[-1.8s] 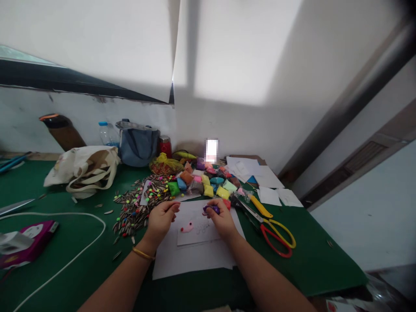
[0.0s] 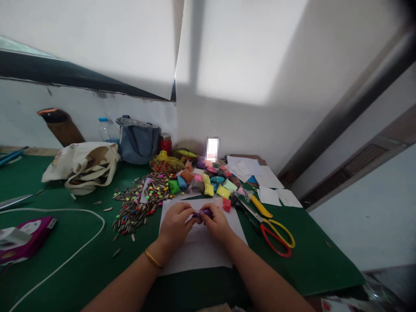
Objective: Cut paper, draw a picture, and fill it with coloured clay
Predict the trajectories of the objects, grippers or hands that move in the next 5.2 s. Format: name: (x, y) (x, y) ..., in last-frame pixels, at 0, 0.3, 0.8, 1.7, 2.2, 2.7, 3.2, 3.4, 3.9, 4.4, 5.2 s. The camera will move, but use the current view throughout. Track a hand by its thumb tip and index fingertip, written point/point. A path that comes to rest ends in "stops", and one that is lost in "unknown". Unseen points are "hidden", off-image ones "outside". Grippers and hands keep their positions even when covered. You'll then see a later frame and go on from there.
purple clay lump: (206, 212) (206, 212) (202, 213) (193, 218) (189, 213) (183, 209) (164, 201) (167, 204) hidden hidden (188, 209)
small clear bag of purple clay: (201, 215) (202, 214) (202, 215) (197, 218) (199, 213) (210, 209) (209, 202) (210, 203) (214, 205) stops
left hand: (196, 216)/(197, 215) (194, 214)/(195, 215) (195, 216)/(198, 214) (195, 223)/(196, 218) (193, 215)/(192, 213) (187, 208)/(186, 208) (173, 197)/(169, 196) (172, 197)/(170, 196) (173, 198)/(172, 196) (178, 203)/(178, 193) (188, 208)/(192, 205)
right hand: (201, 214)/(201, 211) (202, 215)/(201, 211) (201, 216)/(199, 214) (200, 223)/(201, 227) (199, 220)/(198, 211) (208, 210)/(206, 203) (212, 205)/(212, 200) (200, 205)/(196, 196) (184, 202)/(184, 202) (288, 210)/(283, 208) (190, 220)/(187, 201)

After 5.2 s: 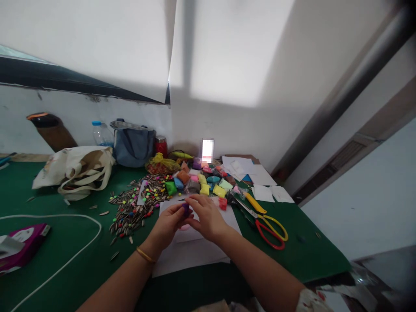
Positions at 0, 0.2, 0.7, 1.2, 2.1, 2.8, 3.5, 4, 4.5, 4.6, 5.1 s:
purple clay lump: (185, 209) (184, 208) (182, 204) (189, 207) (195, 211) (194, 216) (195, 211) stops
left hand: (185, 208)/(189, 205) (189, 211)/(192, 208) (187, 206)/(184, 200) (190, 206)/(192, 204) (193, 213)/(197, 207) (196, 220)/(199, 206) (196, 214)/(197, 207) stops
right hand: (187, 219)/(184, 201) (186, 216)/(181, 205) (214, 203)/(213, 200) (201, 209)/(199, 201) (198, 211)/(193, 215) (198, 215)/(198, 221) (305, 225)/(297, 221) (316, 219)/(311, 212) (278, 205)/(278, 207) (286, 207)/(287, 209) (316, 211)/(311, 207)

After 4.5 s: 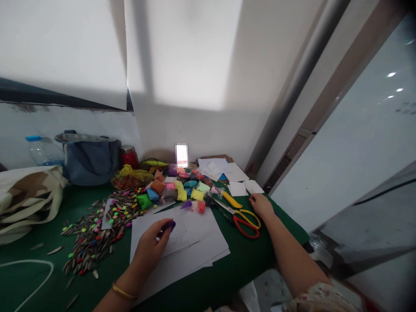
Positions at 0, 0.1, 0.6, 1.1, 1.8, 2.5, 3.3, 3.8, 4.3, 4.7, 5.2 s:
right hand: (251, 199)/(252, 201) (258, 201)/(259, 202) (281, 199)/(277, 196) (188, 213)/(182, 210) (174, 226)/(172, 219) (173, 226)/(169, 226) (172, 230)/(167, 227) (171, 231)/(169, 228) (174, 224)/(169, 219) (169, 232)/(168, 221) (175, 221)/(171, 224)

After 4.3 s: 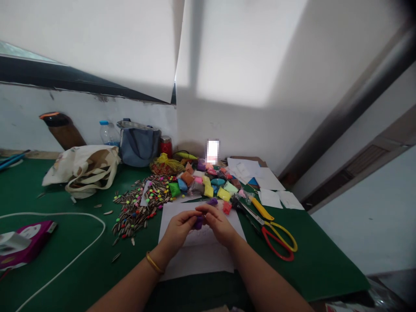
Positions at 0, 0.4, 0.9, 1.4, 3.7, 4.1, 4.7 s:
left hand: (199, 218)/(202, 214) (198, 216)/(203, 212) (203, 224)/(205, 215) (189, 208)/(205, 210) (216, 222)/(209, 203) unknown

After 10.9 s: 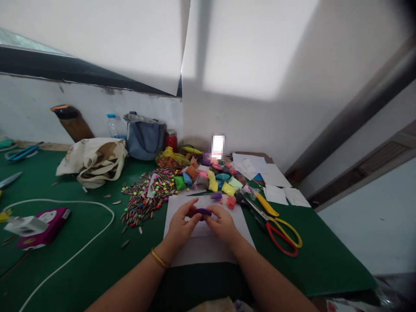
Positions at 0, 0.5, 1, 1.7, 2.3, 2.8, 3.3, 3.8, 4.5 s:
purple clay lump: (202, 212) (201, 216) (200, 216) (207, 213) (205, 215) (201, 214) (201, 222) stops
left hand: (200, 214)/(202, 204) (202, 217)/(204, 212) (199, 213)/(202, 209) (194, 213)/(194, 200) (199, 227)/(200, 209) (198, 215)/(199, 211) (199, 217)/(202, 215) (201, 221)/(203, 216) (196, 214)/(198, 215)
right hand: (203, 217)/(200, 216) (202, 218)/(202, 219) (202, 218)/(200, 216) (212, 209)/(208, 205) (209, 212)/(205, 208) (202, 218)/(198, 216) (199, 224)/(196, 223) (200, 226)/(203, 229) (202, 220)/(200, 221)

